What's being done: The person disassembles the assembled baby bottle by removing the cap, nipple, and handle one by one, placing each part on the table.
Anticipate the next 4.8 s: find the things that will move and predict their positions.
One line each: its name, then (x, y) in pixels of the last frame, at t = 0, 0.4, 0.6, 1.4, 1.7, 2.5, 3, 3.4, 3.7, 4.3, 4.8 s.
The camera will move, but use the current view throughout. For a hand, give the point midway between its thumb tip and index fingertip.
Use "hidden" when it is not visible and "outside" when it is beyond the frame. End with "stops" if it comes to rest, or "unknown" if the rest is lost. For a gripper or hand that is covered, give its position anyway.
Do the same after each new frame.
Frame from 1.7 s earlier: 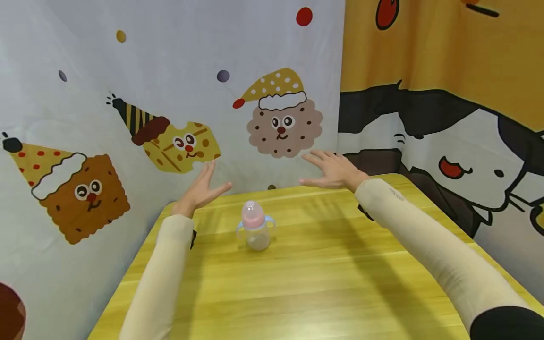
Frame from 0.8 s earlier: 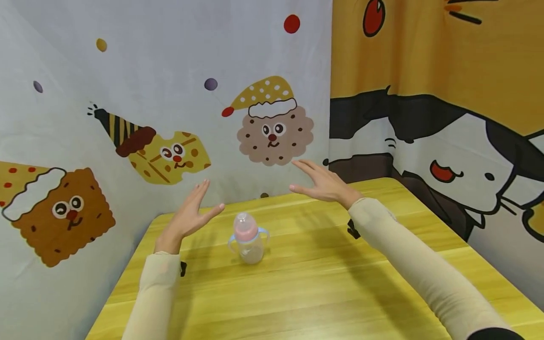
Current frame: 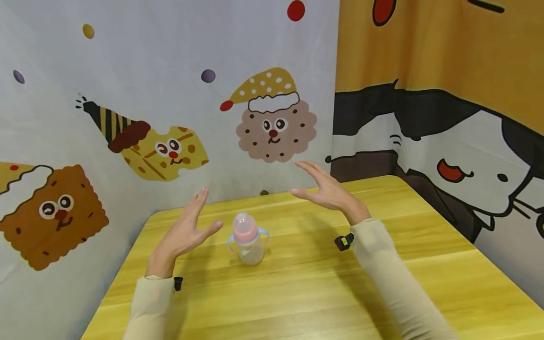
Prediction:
clear baby bottle body with blue handles: (249, 250) (249, 250) (249, 250) (249, 250) (249, 250) (252, 249) (249, 243) (248, 239) (244, 234) (250, 236) (252, 237)
clear dome bottle cap: (244, 223) (244, 223) (244, 223) (244, 223) (244, 223) (245, 222) (246, 215) (254, 215) (258, 211) (268, 213) (276, 217)
pink nipple ring with straw: (246, 233) (246, 233) (246, 233) (246, 233) (246, 233) (248, 233) (248, 226) (252, 224) (254, 219) (263, 221) (268, 223)
left hand: (215, 208) (218, 214) (228, 220) (245, 239) (249, 242) (253, 243) (251, 236) (250, 235) (251, 233) (256, 234) (259, 237)
right hand: (298, 178) (306, 178) (309, 179) (326, 170) (325, 171) (322, 172) (316, 178) (305, 183) (295, 190) (278, 203) (271, 215)

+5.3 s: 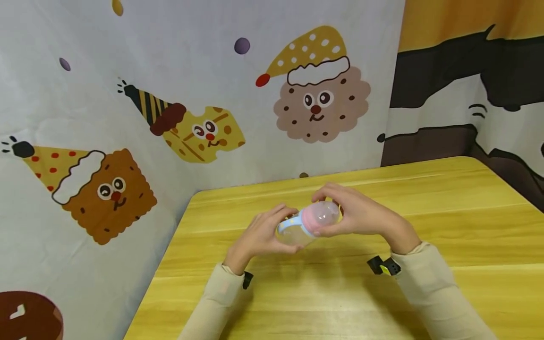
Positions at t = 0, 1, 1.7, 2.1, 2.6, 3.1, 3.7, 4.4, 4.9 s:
clear dome bottle cap: (326, 212) (328, 207) (332, 208) (334, 208) (340, 210) (342, 204) (356, 192) (362, 190) (365, 191)
right hand: (317, 220) (318, 215) (322, 215) (325, 216) (330, 217) (336, 208) (350, 196) (357, 192) (361, 194)

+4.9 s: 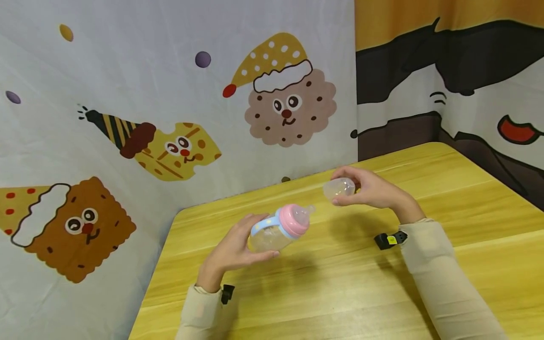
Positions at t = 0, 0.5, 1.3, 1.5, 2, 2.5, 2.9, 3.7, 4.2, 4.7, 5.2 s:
clear dome bottle cap: (339, 190) (341, 192) (345, 197) (344, 197) (344, 198) (346, 200) (347, 199) (350, 194) stops
right hand: (336, 192) (338, 194) (342, 199) (342, 198) (344, 200) (345, 201) (345, 199) (343, 184) (339, 181) (332, 182) (312, 193)

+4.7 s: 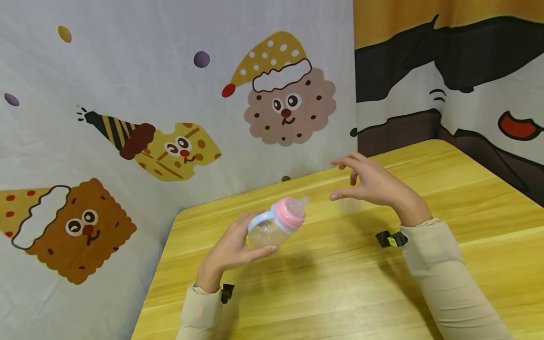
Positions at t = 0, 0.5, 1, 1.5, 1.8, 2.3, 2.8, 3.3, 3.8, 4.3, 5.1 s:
clear baby bottle body with blue handles: (269, 230) (269, 228) (275, 231) (277, 232) (275, 232) (275, 234) stops
pink nipple ring with straw: (291, 212) (291, 211) (298, 213) (299, 213) (299, 213) (299, 215) (301, 215) (298, 215) (301, 216) stops
left hand: (275, 233) (276, 232) (282, 235) (284, 237) (284, 237) (282, 241) stops
right hand: (332, 181) (312, 192) (302, 204) (296, 220) (294, 221) (294, 223) (296, 222) (294, 208) (300, 215) stops

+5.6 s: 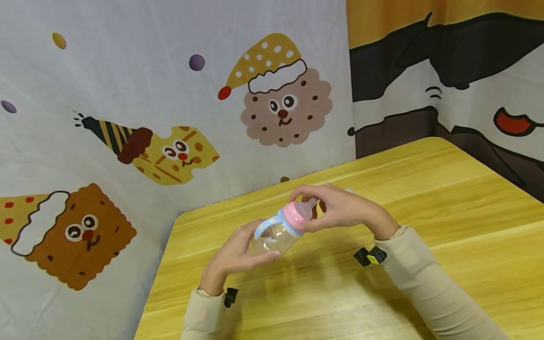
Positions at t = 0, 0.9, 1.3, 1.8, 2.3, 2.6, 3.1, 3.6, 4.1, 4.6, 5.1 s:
clear baby bottle body with blue handles: (275, 234) (273, 233) (274, 228) (272, 233) (267, 235) (266, 235) (266, 237) (269, 238) (269, 238) (268, 240) (265, 241)
pink nipple ring with straw: (298, 214) (299, 207) (308, 195) (317, 170) (330, 163) (333, 165) (332, 179) (336, 194) (338, 204) (333, 208) (325, 204)
left hand: (280, 243) (276, 242) (275, 240) (273, 246) (269, 245) (268, 245) (268, 248) (269, 250) (270, 250) (268, 251) (265, 254)
right hand: (296, 217) (299, 212) (308, 199) (317, 174) (331, 167) (336, 169) (334, 182) (338, 197) (339, 207) (333, 211) (324, 208)

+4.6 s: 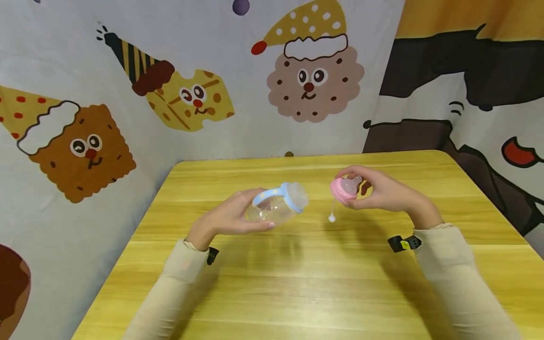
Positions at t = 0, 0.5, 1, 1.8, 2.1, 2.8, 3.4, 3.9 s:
pink nipple ring with straw: (345, 190) (338, 185) (335, 185) (322, 178) (319, 179) stops
right hand: (344, 192) (336, 188) (333, 188) (321, 181) stops

